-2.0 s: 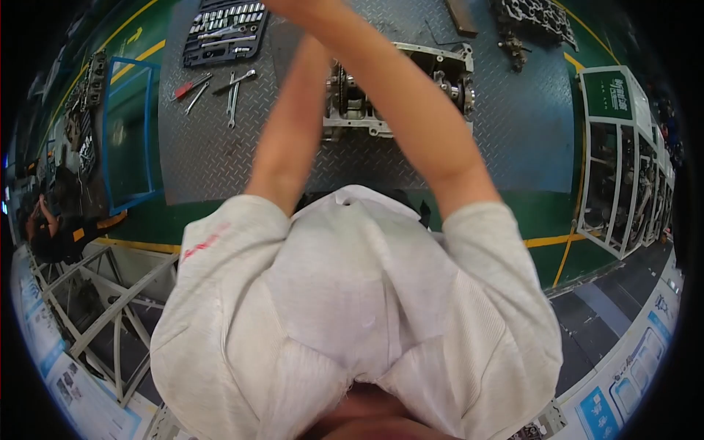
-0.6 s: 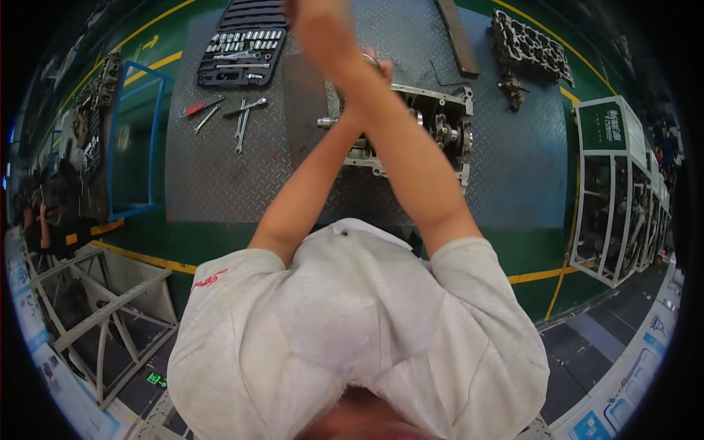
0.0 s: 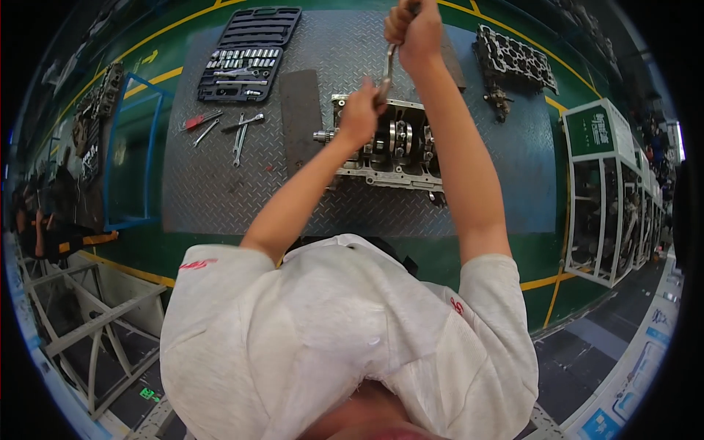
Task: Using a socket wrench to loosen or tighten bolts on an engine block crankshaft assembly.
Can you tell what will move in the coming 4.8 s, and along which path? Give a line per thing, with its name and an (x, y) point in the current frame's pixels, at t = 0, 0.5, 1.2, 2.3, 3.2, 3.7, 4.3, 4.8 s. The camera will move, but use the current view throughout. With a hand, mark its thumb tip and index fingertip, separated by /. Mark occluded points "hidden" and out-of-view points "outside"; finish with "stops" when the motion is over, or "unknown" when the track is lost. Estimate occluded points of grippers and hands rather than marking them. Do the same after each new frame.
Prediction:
chrome speed-handle socket wrench: (387, 79) (287, 75) (356, 71) (340, 56) (400, 62) (395, 85) (360, 39) (391, 61)
left hand: (379, 83)/(380, 100) (264, 62)/(283, 79) (331, 53)/(342, 91) (320, 48)/(331, 56) (388, 65)/(384, 76) (372, 77)/(376, 88) (353, 38)/(355, 45) (384, 43)/(383, 43)
right hand: outside/(410, 24) (301, 15)/(307, 45) outside/(431, 34) (371, 17)/(368, 11) (349, 17)/(351, 34) outside/(398, 27) (385, 5)/(397, 37) outside/(393, 28)

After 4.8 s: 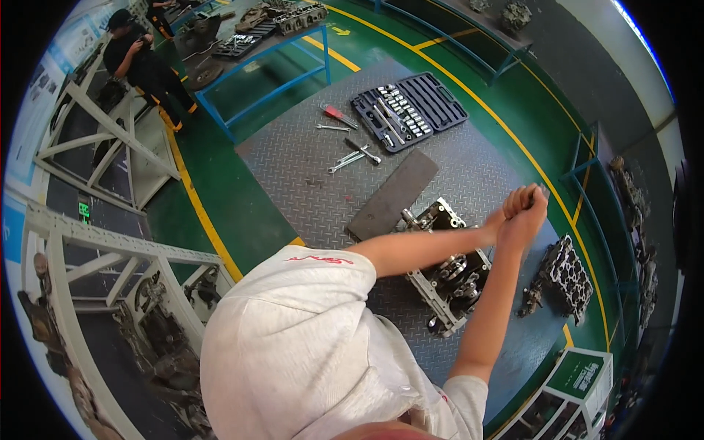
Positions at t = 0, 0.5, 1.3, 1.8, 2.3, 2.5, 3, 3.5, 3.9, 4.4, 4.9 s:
chrome speed-handle socket wrench: (506, 219) (506, 247) (496, 201) (494, 236) (498, 240) (487, 223) (502, 215) (492, 250) (490, 252) (487, 255) (474, 243)
left hand: (511, 206)/(510, 204) (497, 241)/(494, 245) (503, 198)/(493, 218) (502, 217)/(490, 240) (497, 235)/(484, 249) (488, 192)/(473, 217) (500, 192)/(493, 217) (501, 227)/(484, 245) (493, 237)/(485, 248) (498, 237)/(489, 257) (475, 236)/(450, 248)
right hand: (541, 185)/(530, 204) (557, 201)/(542, 212) (497, 142)/(492, 149) (542, 179)/(530, 188) (548, 191)/(535, 199) (520, 238)/(504, 248) (498, 181)/(489, 192) (546, 196)/(532, 201) (536, 184)/(516, 196) (555, 196)/(535, 207) (551, 197)/(527, 212)

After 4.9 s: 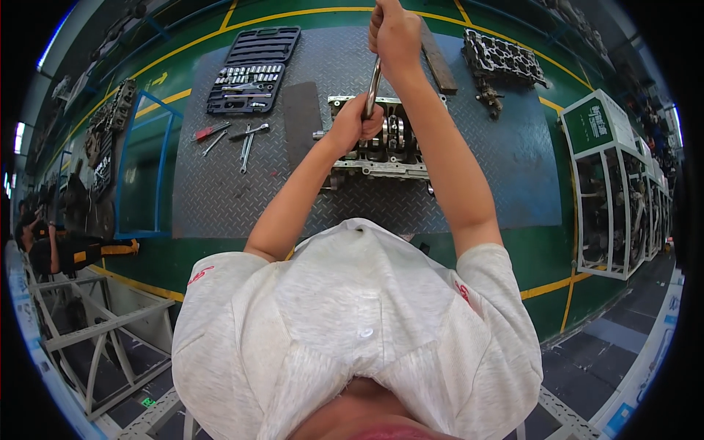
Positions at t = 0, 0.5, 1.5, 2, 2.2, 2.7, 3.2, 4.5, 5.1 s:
chrome speed-handle socket wrench: (371, 97) (367, 100) (333, 82) (346, 83) (404, 93) (393, 87) (360, 98) (389, 101) (372, 86)
left hand: (370, 92)/(361, 122) (362, 91)/(359, 127) (316, 75)/(333, 88) (323, 84)/(326, 86) (402, 82)/(408, 91) (408, 99)/(400, 90) (337, 109)/(353, 131) (384, 101)/(385, 121) (371, 72)/(367, 73)
right hand: outside/(381, 29) (374, 7)/(377, 33) (359, 26)/(367, 53) (367, 21)/(377, 49) (375, 21)/(380, 44) (378, 21)/(386, 48) (360, 26)/(375, 46) (391, 29)/(389, 55) (377, 36)/(381, 64)

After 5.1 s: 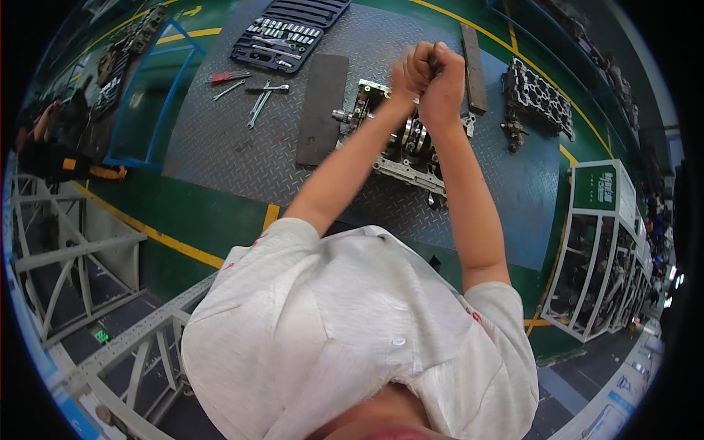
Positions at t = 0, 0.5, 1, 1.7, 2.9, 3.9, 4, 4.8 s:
chrome speed-handle socket wrench: (419, 90) (439, 132) (416, 91) (429, 87) (455, 71) (450, 60) (449, 86) (475, 78)
left hand: (419, 74)/(415, 74) (434, 125)/(435, 142) (417, 88)/(412, 108) (458, 117)/(451, 128) (442, 48)/(427, 72) (439, 47)/(424, 68) (458, 40)/(455, 59) (486, 103)/(482, 112)
right hand: (450, 49)/(442, 77) (472, 61)/(462, 90) (493, 57)/(477, 82) (442, 35)/(439, 61) (518, 53)/(511, 85) (496, 32)/(495, 57) (490, 30)/(486, 53) (498, 31)/(482, 53)

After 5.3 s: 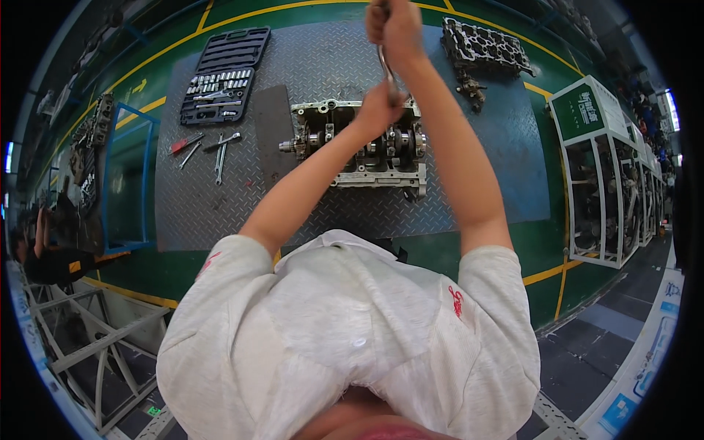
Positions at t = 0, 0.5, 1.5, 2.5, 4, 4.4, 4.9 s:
chrome speed-handle socket wrench: (391, 81) (367, 73) (359, 83) (366, 60) (360, 52) (365, 43) (373, 68)
left hand: (389, 81)/(395, 102) (344, 76)/(362, 98) (348, 52)/(347, 54) (336, 48)/(362, 75) (391, 59)/(387, 69) (383, 50)/(395, 64) (412, 89)/(405, 84)
right hand: outside/(388, 20) outside/(407, 24) (354, 8)/(362, 37) (414, 1)/(412, 27) (333, 31)/(337, 55) (353, 10)/(355, 45) (366, 6)/(365, 40)

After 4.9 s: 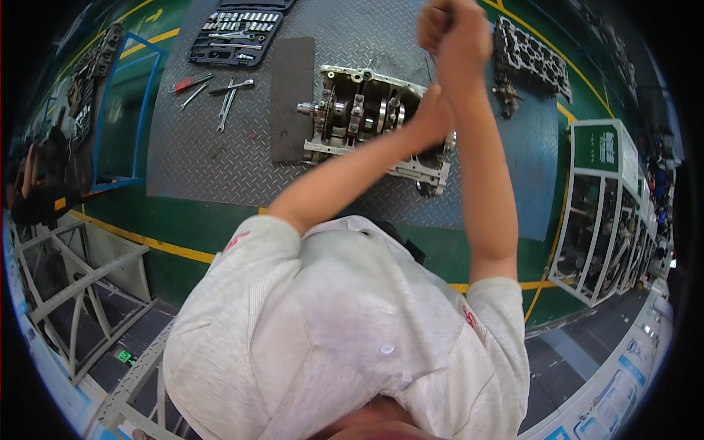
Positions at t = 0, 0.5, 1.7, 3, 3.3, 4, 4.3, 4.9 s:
chrome speed-handle socket wrench: (440, 60) (411, 52) (436, 73) (425, 78) (439, 85) (417, 87) (401, 90) (398, 76)
left hand: (470, 95)/(462, 85) (369, 29)/(387, 57) (422, 36)/(423, 66) (485, 70)/(454, 74) (437, 23)/(440, 54) (397, 63)/(381, 103) (388, 63)/(374, 108) (422, 97)/(381, 104)
right hand: outside/(450, 31) (501, 33)/(481, 65) (524, 105)/(503, 128) (454, 2)/(434, 31) outside/(432, 14) outside outside outside

